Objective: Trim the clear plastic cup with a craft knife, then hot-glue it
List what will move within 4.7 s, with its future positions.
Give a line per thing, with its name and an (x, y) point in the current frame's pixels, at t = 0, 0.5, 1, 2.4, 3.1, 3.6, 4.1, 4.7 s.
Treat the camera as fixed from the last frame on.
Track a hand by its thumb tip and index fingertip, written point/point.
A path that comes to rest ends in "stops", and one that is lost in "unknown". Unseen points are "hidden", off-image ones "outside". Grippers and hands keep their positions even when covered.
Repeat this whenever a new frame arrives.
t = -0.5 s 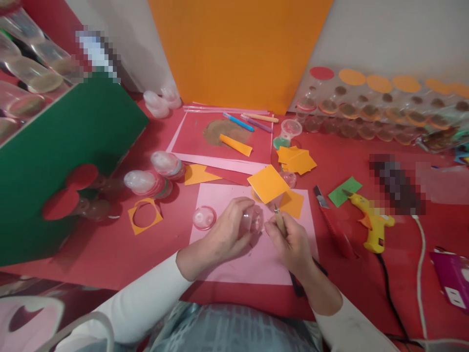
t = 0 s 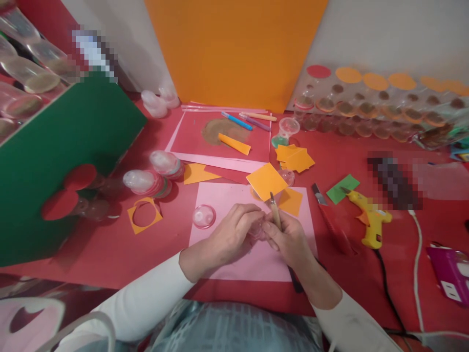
clear plastic cup with pink rim: (257, 229) (256, 230) (256, 231) (252, 223) (250, 222) (249, 221) (249, 223) (251, 225)
craft knife with wooden handle: (276, 213) (277, 212) (277, 213) (271, 222) stops
left hand: (257, 230)/(267, 217) (260, 230)/(267, 218) (259, 230)/(266, 217) (256, 234)/(259, 209) (263, 237)/(256, 207) (260, 234)/(251, 210) (258, 234)/(249, 212) (263, 244)/(254, 215)
right hand: (258, 221)/(267, 229) (264, 219)/(267, 229) (263, 222)/(266, 225) (256, 234)/(261, 239) (261, 229)/(262, 233) (261, 227)/(263, 231) (263, 230)/(264, 234) (264, 234)/(267, 237)

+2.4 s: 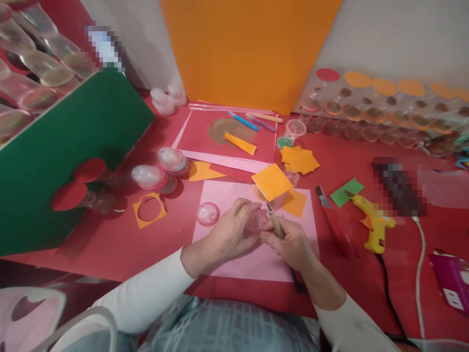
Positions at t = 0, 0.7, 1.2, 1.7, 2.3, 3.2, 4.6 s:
left hand: (260, 233)/(264, 208) (267, 236)/(261, 207) (263, 233)/(255, 209) (261, 233)/(253, 211) (267, 243)/(258, 214) (266, 242)/(256, 213) (269, 248)/(260, 215)

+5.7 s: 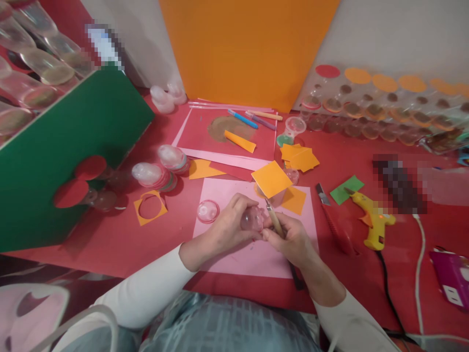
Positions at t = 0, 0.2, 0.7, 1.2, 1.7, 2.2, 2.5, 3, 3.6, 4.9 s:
left hand: (264, 238)/(257, 208) (264, 237)/(257, 210) (266, 238)/(256, 211) (264, 236)/(256, 213) (267, 237)/(259, 209) (264, 233)/(256, 206) (265, 234)/(257, 208) (263, 228)/(256, 208) stops

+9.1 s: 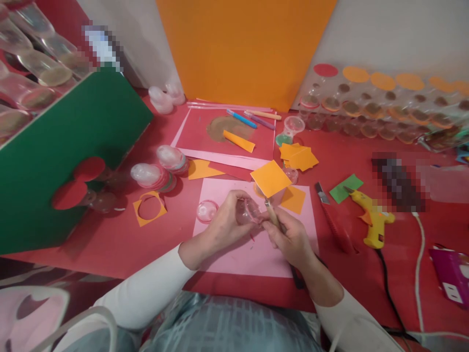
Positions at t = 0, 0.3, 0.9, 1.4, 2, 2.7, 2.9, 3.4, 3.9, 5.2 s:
clear plastic cup with pink rim: (248, 211) (249, 211) (251, 215) (252, 213) (241, 202) stops
craft knife with wooden handle: (273, 216) (271, 219) (269, 222) (273, 219) (265, 217) (262, 217) (261, 217) (260, 217) (260, 217) (256, 213)
left hand: (261, 219)/(250, 201) (260, 220)/(248, 202) (263, 228)/(254, 206) (262, 227)/(253, 203) (245, 209)/(242, 193) (243, 207)/(241, 191) (243, 207)/(242, 190) (245, 205)/(245, 193) stops
right hand: (263, 221)/(260, 223) (261, 221)/(265, 229) (265, 225)/(269, 234) (268, 222)/(265, 226) (275, 222)/(265, 218) (274, 223)/(259, 212) (273, 224)/(257, 212) (267, 222)/(255, 213) (266, 221)/(254, 210) (265, 220)/(253, 207)

